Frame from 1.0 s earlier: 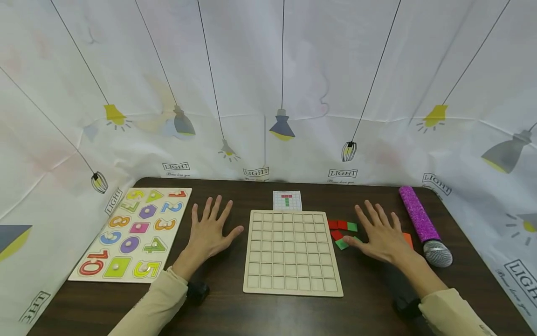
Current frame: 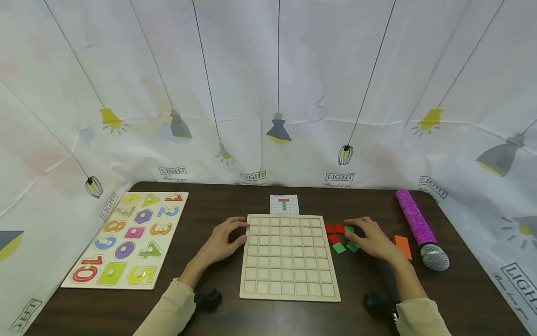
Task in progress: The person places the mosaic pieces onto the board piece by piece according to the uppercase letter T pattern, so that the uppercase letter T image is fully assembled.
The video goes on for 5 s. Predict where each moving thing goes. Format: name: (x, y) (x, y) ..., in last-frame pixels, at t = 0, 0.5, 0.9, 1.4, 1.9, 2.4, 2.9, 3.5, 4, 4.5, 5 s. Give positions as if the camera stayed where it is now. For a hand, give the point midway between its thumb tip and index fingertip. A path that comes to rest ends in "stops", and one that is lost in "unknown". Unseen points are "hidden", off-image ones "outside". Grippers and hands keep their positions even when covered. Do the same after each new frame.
red square mosaic tile: (339, 228) (339, 228) (340, 227) (337, 220) (319, 220) (301, 222) (288, 225) (277, 228) stops
right hand: (351, 226) (349, 226) (351, 224) (348, 216) (331, 217) (313, 219) (300, 220) (288, 223) (285, 227) (286, 222) (312, 219)

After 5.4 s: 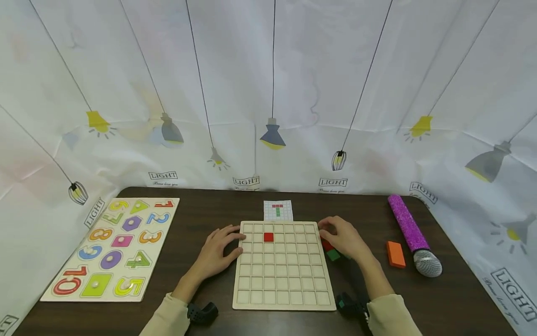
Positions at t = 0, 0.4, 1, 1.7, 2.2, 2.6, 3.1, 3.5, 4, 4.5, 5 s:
red square mosaic tile: (324, 235) (324, 235) (327, 234) (315, 228) (305, 229) (294, 232) (286, 235) (282, 236) stops
right hand: (327, 227) (331, 231) (336, 228) (323, 224) (314, 225) (303, 228) (296, 231) (291, 232) (288, 233) (299, 231) (323, 236)

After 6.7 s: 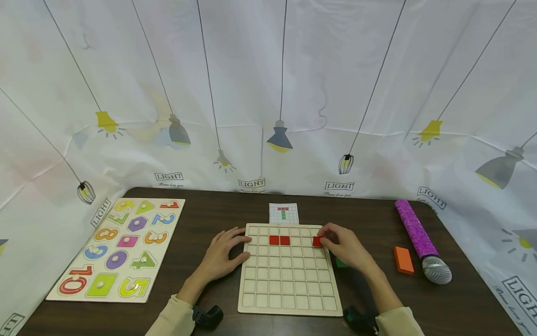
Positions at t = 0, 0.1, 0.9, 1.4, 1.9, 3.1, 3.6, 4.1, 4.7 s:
red square mosaic tile: (317, 242) (316, 241) (307, 239) (299, 242) stops
right hand: (327, 236) (326, 236) (316, 234) (309, 236) (306, 235) (329, 241) (341, 255) (344, 260) (343, 255)

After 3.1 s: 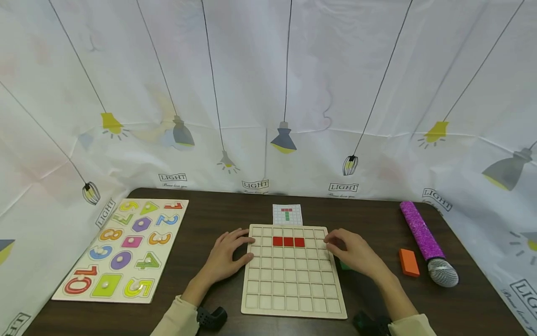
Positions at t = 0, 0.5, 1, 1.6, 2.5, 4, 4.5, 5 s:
green square mosaic tile: (345, 266) (345, 266) (345, 263) (344, 261) (322, 252) (304, 250) (296, 251) (292, 252)
right hand: (333, 242) (346, 256) (349, 262) (347, 257) (326, 248) (309, 248) (302, 249) (296, 249)

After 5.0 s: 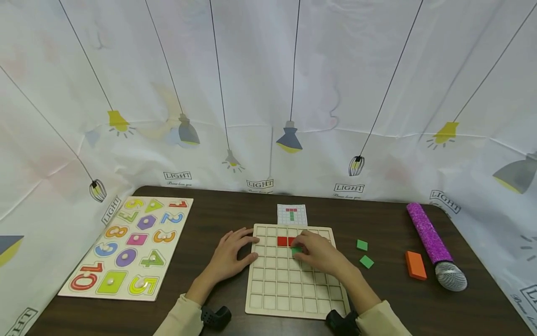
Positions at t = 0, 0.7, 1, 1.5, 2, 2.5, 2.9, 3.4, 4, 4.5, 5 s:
green square mosaic tile: (367, 261) (367, 261) (367, 261) (367, 261) (367, 261) (367, 261) (366, 261) (365, 258) (347, 254) (334, 256) (322, 256)
right hand: (301, 250) (298, 250) (300, 248) (322, 248) (353, 251) (367, 259) (371, 258) (370, 253) (355, 247) (343, 250) (331, 250)

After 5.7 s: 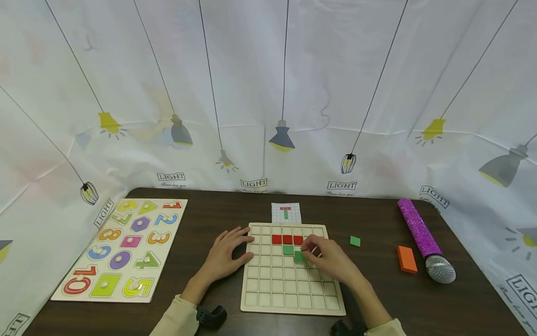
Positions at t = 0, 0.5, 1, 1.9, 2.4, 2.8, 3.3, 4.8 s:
green square mosaic tile: (300, 257) (293, 259) (290, 260) stops
green square mosaic tile: (355, 241) (355, 241) (355, 241) (355, 241) (355, 241) (355, 241) (355, 241) (319, 249)
right hand: (310, 251) (304, 253) (302, 253) (301, 254) (339, 235) (362, 234) (362, 238) (327, 240)

